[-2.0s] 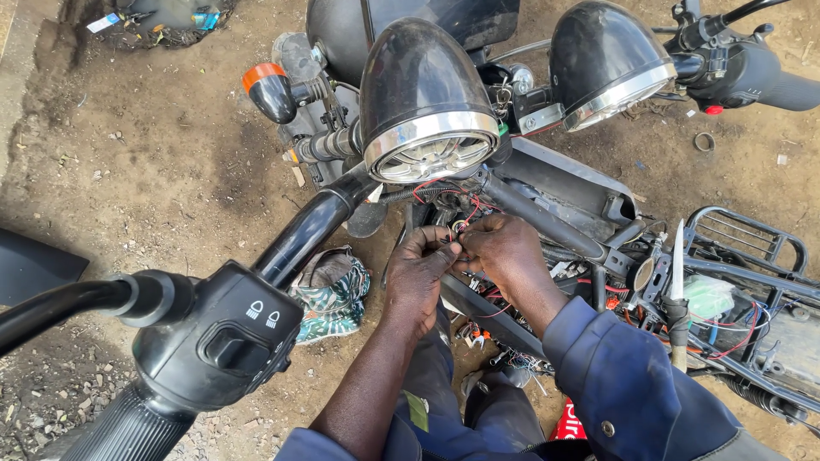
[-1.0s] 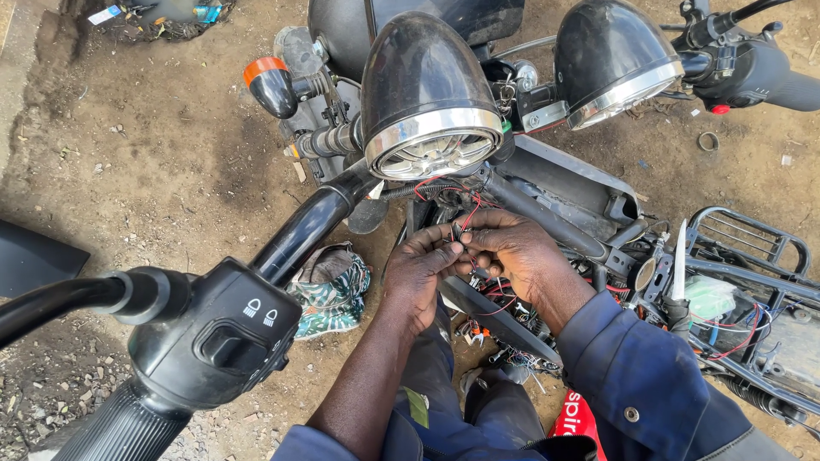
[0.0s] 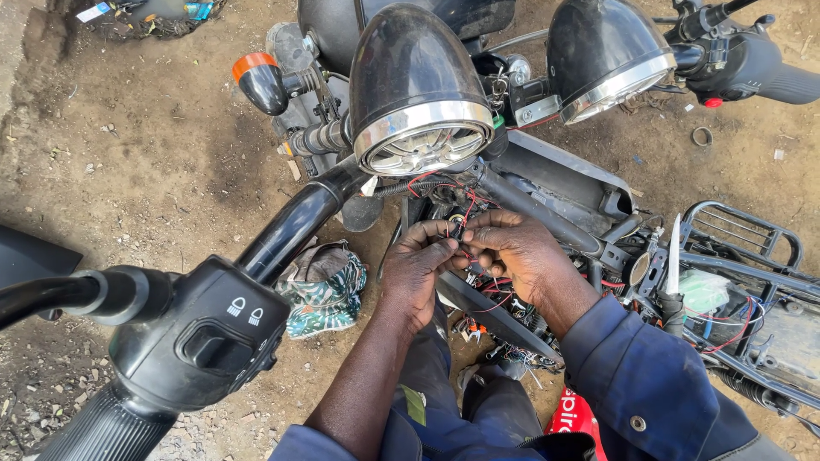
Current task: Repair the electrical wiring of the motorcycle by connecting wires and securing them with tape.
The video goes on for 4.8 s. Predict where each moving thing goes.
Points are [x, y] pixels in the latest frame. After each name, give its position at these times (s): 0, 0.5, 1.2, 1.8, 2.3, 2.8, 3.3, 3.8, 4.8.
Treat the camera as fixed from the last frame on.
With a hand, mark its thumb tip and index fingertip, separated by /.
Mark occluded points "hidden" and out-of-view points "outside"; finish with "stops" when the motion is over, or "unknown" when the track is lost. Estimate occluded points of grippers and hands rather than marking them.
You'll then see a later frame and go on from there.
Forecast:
left hand: [454, 244]/[455, 229] [457, 246]/[463, 228] [458, 233]/[451, 228] [452, 231]/[443, 230] [456, 239]/[453, 232] [457, 240]/[453, 236] [458, 233]/[458, 226] [465, 230]/[465, 225] [455, 231]/[454, 227]
right hand: [465, 236]/[466, 231] [470, 226]/[470, 229] [465, 220]/[463, 220] [459, 224]/[457, 227] [464, 218]/[464, 227] [461, 225]/[464, 230] [475, 225]/[471, 228] [482, 216]/[473, 212] [462, 216]/[467, 217]

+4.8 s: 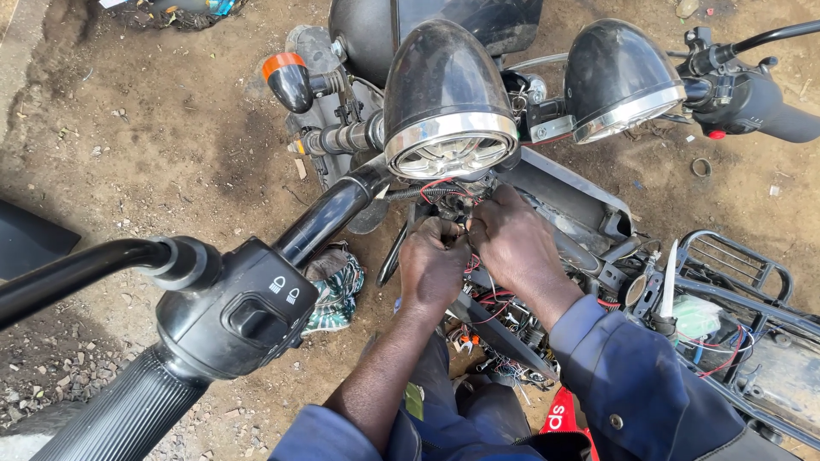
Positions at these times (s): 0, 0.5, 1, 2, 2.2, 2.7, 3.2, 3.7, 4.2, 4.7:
bunch of thin red, black and white wires: [465, 230] [466, 231] [468, 227] [472, 227] [475, 228] [470, 230] [473, 229] [483, 233] [482, 238] [486, 244]
left hand: [464, 239]/[462, 235] [468, 241]/[468, 241] [466, 234]/[465, 230] [475, 238]/[476, 232] [474, 234]/[474, 234] [468, 247]/[466, 242] [470, 238]/[469, 231] [479, 240]/[479, 234] [490, 255]/[491, 240] [486, 257]/[484, 245]
right hand: [472, 224]/[476, 226] [477, 231]/[466, 226] [481, 228]/[480, 226] [481, 215]/[478, 218] [488, 216]/[481, 212] [487, 232]/[477, 234] [501, 222]/[485, 211] [491, 229]/[486, 233] [488, 227]/[488, 233] [493, 244]/[479, 226]

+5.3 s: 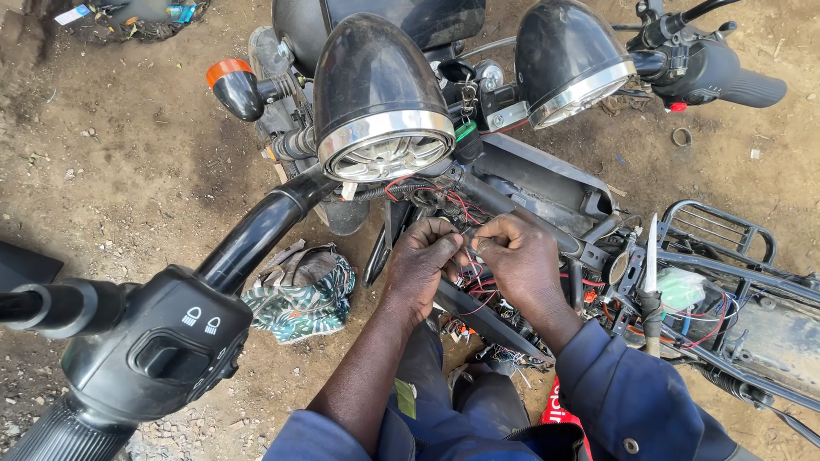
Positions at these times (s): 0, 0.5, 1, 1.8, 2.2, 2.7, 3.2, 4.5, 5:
left hand: [460, 239]/[458, 236] [465, 244]/[462, 236] [464, 245]/[467, 235] [460, 232]/[463, 220] [461, 233]/[466, 222] [472, 228]/[471, 216] [470, 225]/[480, 213] [466, 223]/[471, 218] [464, 222]/[468, 216]
right hand: [481, 236]/[477, 232] [480, 222]/[477, 210] [475, 234]/[474, 231] [472, 228]/[470, 225] [472, 213]/[467, 226] [474, 219]/[475, 226] stops

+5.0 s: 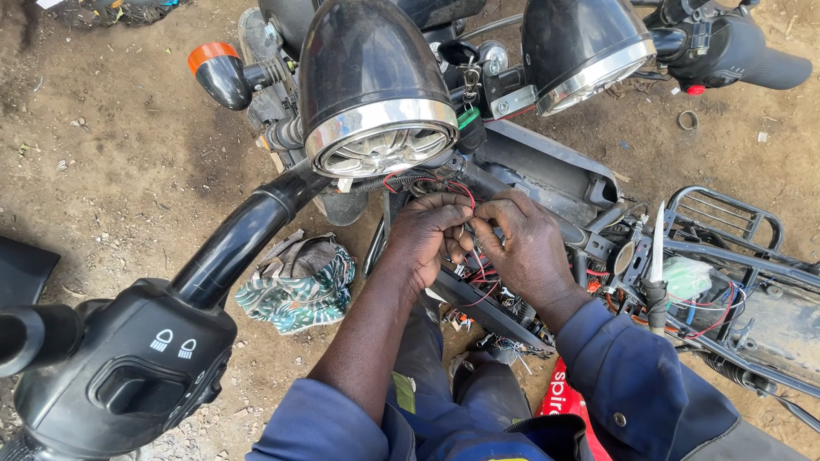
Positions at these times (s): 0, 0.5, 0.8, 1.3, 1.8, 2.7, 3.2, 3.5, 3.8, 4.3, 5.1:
right hand: [474, 215]/[477, 213] [479, 221]/[474, 227] [487, 228]/[485, 208] [474, 220]/[478, 216] [487, 228]/[484, 211] [483, 229]/[487, 208] [481, 219]/[472, 225] [495, 232]/[485, 208] [473, 224]/[474, 214] [485, 218]/[475, 230] [477, 215]/[473, 234]

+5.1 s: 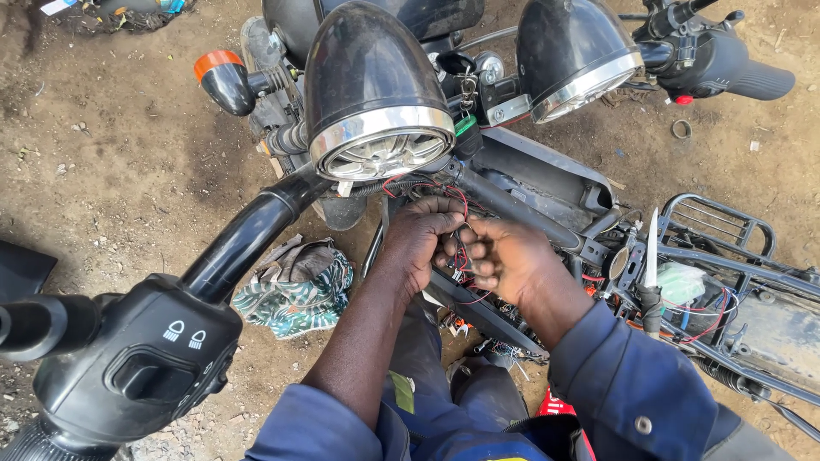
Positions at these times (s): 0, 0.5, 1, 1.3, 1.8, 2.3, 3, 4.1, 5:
right hand: [472, 219]/[468, 237] [470, 229]/[472, 225] [479, 233]/[473, 219] [466, 230]/[469, 222] [463, 227]/[463, 227] [468, 228]/[464, 227] [468, 221]/[463, 225] [471, 221]/[465, 222] [568, 262]/[578, 254]

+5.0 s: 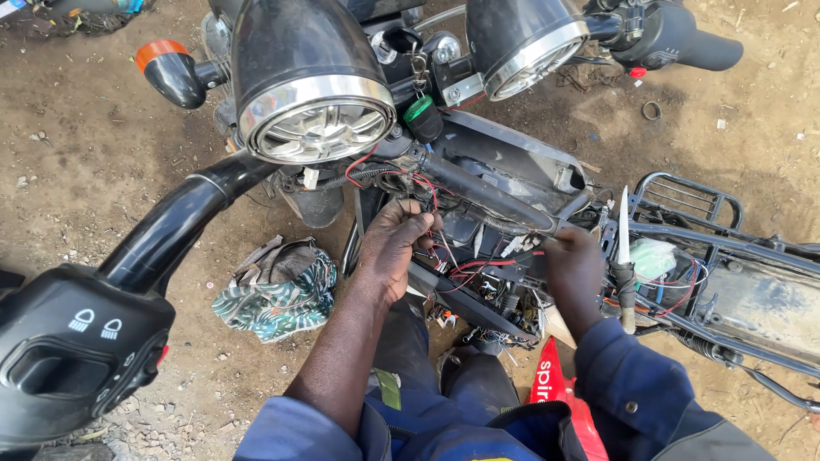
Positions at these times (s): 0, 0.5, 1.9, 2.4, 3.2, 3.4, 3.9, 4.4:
roll of black electrical tape: [599, 241] [605, 242] outside outside outside outside outside outside
left hand: [429, 218]/[423, 212] [408, 261]/[385, 225] outside outside outside outside outside outside
right hand: [544, 243]/[553, 235] [580, 251]/[587, 249] outside outside outside outside outside outside

